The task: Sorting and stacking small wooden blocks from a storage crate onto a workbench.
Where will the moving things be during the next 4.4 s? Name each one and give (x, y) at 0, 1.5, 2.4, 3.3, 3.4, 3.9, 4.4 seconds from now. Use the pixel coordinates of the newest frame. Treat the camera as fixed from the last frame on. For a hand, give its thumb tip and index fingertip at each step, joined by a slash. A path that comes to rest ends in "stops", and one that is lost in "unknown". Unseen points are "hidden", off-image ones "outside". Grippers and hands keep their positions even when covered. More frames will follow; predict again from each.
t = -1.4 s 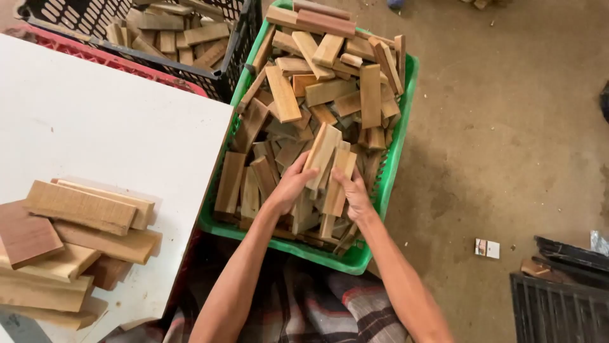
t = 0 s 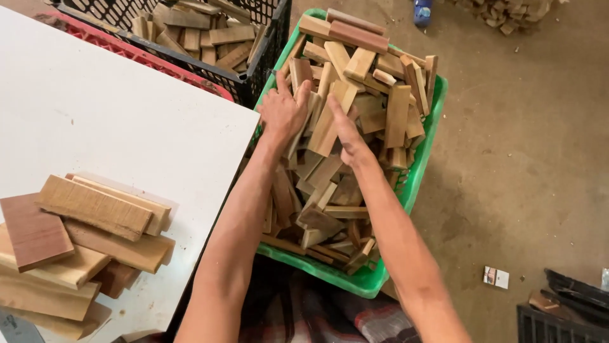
bundle of mixed wooden blocks: (306, 110) (314, 176) (54, 190) (13, 208) (15, 201) (38, 190) (27, 192)
bundle of light wooden blocks: (332, 117) (336, 212) (143, 169) hidden hidden hidden hidden
tan wooden block: hidden hidden hidden outside outside (16, 213) outside
left hand: (308, 84)/(280, 76) (325, 192)/(311, 169) (100, 202)/(92, 202) (62, 226)/outside (77, 220)/(25, 190) (137, 226)/(103, 207) (102, 242)/(78, 211)
right hand: (320, 84)/(346, 100) (320, 194)/(332, 184) (93, 178)/(126, 152) (102, 209)/(84, 161) (106, 200)/(93, 156) (151, 157)/(146, 127) (108, 200)/(115, 163)

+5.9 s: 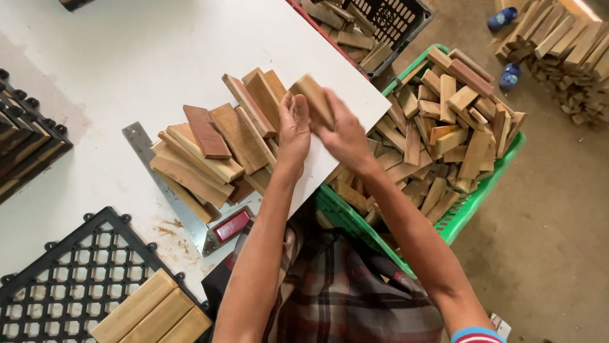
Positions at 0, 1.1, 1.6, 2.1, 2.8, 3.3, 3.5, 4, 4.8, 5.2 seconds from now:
bundle of mixed wooden blocks: (257, 101) (258, 100) (253, 101) (253, 101) (253, 101) (253, 101) (249, 101) (227, 90) (253, 125) (256, 128)
yellowish wooden block: hidden hidden hidden (302, 122) (310, 121) (319, 130) (322, 134) stops
left hand: (302, 94)/(294, 93) (312, 138)/(299, 129) (300, 136)/(284, 134) (291, 109)/(300, 105) (282, 121)/(290, 117) (283, 121)/(283, 126) (279, 126)/(284, 127) (263, 118)/(269, 121) (232, 118)/(223, 111) (249, 126)/(248, 139)
right hand: (303, 128)/(317, 89) (273, 115)/(281, 102) (270, 116)/(273, 83) (301, 111)/(299, 96) (308, 146)/(317, 112) (277, 107)/(275, 84) (269, 114)/(269, 87) (218, 100)/(236, 92) (238, 144)/(256, 97) (250, 147)/(257, 122)

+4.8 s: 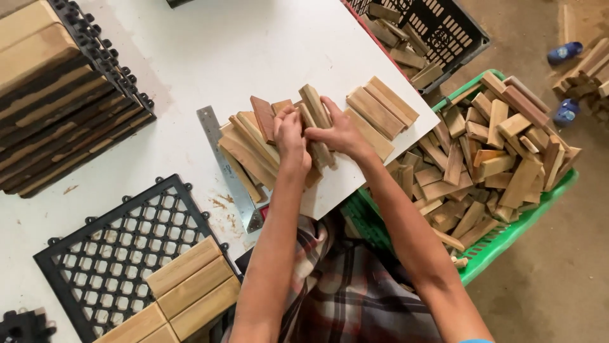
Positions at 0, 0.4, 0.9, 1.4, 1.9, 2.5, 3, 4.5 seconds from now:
rough-grained tan wooden block: (282, 108) (282, 108) (282, 108) (282, 108) (282, 108) (282, 108) (282, 108) (291, 131)
pale wooden block: hidden hidden hidden (321, 132) (321, 132) (321, 132) (321, 132) (301, 128)
olive-tan wooden blocks: hidden hidden (341, 119) (334, 150) (350, 136) (352, 127) (363, 111) (348, 108)
left hand: (296, 112)/(288, 104) (317, 117)/(305, 132) (309, 131)/(313, 131) (331, 144)/(332, 144) (347, 142)/(335, 140) (353, 127)/(345, 130) (348, 103)/(361, 98) (401, 120)/(384, 96)
right hand: (298, 135)/(318, 96) (312, 137)/(321, 116) (342, 130)/(342, 119) (334, 168)/(346, 134) (357, 153)/(364, 123) (364, 133)/(368, 103) (372, 118)/(367, 106) (295, 142)/(312, 122)

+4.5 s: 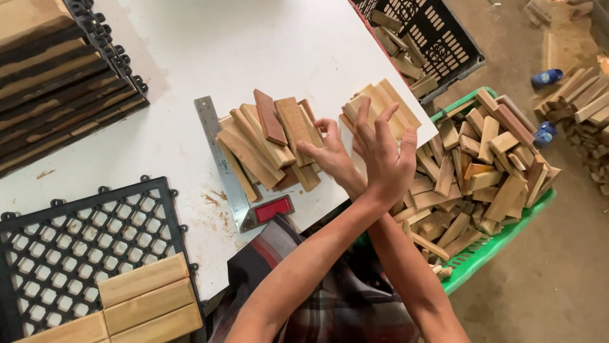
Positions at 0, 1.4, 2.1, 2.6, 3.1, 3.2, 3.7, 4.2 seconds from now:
reddish-brown wooden block: (269, 117) (269, 117) (269, 117) (269, 117) (269, 117) (269, 117) (269, 117) (310, 137)
rough-grained tan wooden block: (295, 131) (319, 139) (319, 139) (319, 139) (330, 131) (332, 129) (348, 138) (348, 138)
pale wooden block: (311, 129) (401, 104) hidden hidden hidden hidden hidden hidden
left hand: (413, 129)/(398, 104) (363, 110)/(369, 100) (386, 122)/(350, 116) (371, 109)/(347, 103) (325, 106)/(316, 98) (320, 109)/(314, 100) (286, 102)/(274, 88) (292, 99)/(282, 88)
right hand: (298, 142)/(317, 123) (379, 131)/(385, 99) (383, 105)/(397, 86) (370, 107)/(377, 85) (332, 139)/(325, 128) (338, 148)/(338, 129) (314, 151)/(317, 135) (313, 147)/(317, 138)

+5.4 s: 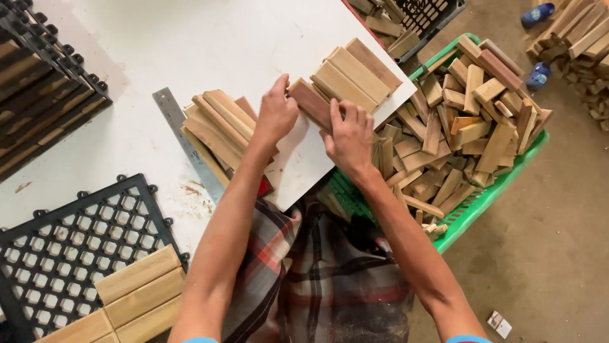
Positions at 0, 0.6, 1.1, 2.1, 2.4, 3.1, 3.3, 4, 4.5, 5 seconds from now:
yellow streaked wooden block: (231, 116) (231, 116) (231, 116) (231, 116) (231, 116) (233, 123) (244, 126) (251, 130) (277, 115) (299, 119)
left hand: (287, 102)/(287, 75) (308, 64)/(306, 60) (328, 50)/(330, 49) (334, 38)/(348, 47) (335, 37)/(347, 43) (215, 84)/(228, 98) (181, 89)/(208, 91) (227, 106)/(230, 108) (250, 111)/(251, 111) (283, 105)/(282, 81)
right hand: (324, 133)/(335, 101) (333, 129)/(367, 111) (361, 105)/(388, 110) (391, 85)/(406, 81) (388, 84)/(405, 77) (232, 153)/(245, 120) (241, 141)/(252, 125) (257, 152)/(267, 132) (284, 139)/(290, 120) (293, 138)/(314, 116)

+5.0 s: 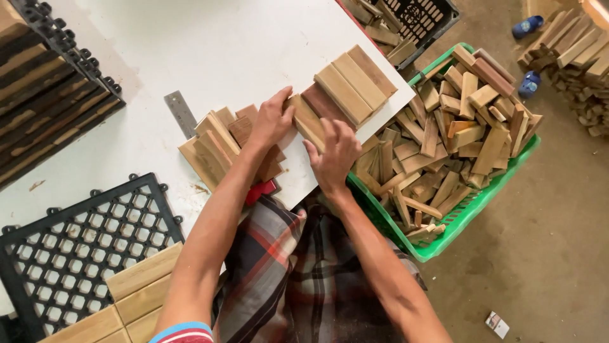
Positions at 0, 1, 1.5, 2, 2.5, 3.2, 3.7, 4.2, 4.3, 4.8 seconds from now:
brown wooden blocks: (249, 129) (258, 142) (258, 135) (309, 112) (321, 118) (316, 118) stops
two-tone wooden block: (221, 141) (221, 141) (221, 141) (221, 141) (221, 141) (221, 141) (178, 169) (151, 167) (163, 170) (218, 148)
left hand: (292, 110)/(291, 87) (252, 109)/(240, 113) (244, 90)/(241, 120) (301, 94)/(286, 93) (300, 95)/(291, 91) (309, 82)/(313, 81) (210, 112)/(220, 118) (205, 112)/(210, 123) (209, 107)/(216, 116) (244, 89)/(251, 103)
right hand: (302, 140)/(323, 119) (252, 176)/(270, 152) (257, 165)/(252, 141) (315, 142)/(308, 120) (334, 127)/(335, 113) (341, 119)/(374, 115) (242, 169)/(259, 137) (231, 165)/(240, 142) (227, 168)/(245, 128) (268, 135)/(268, 117)

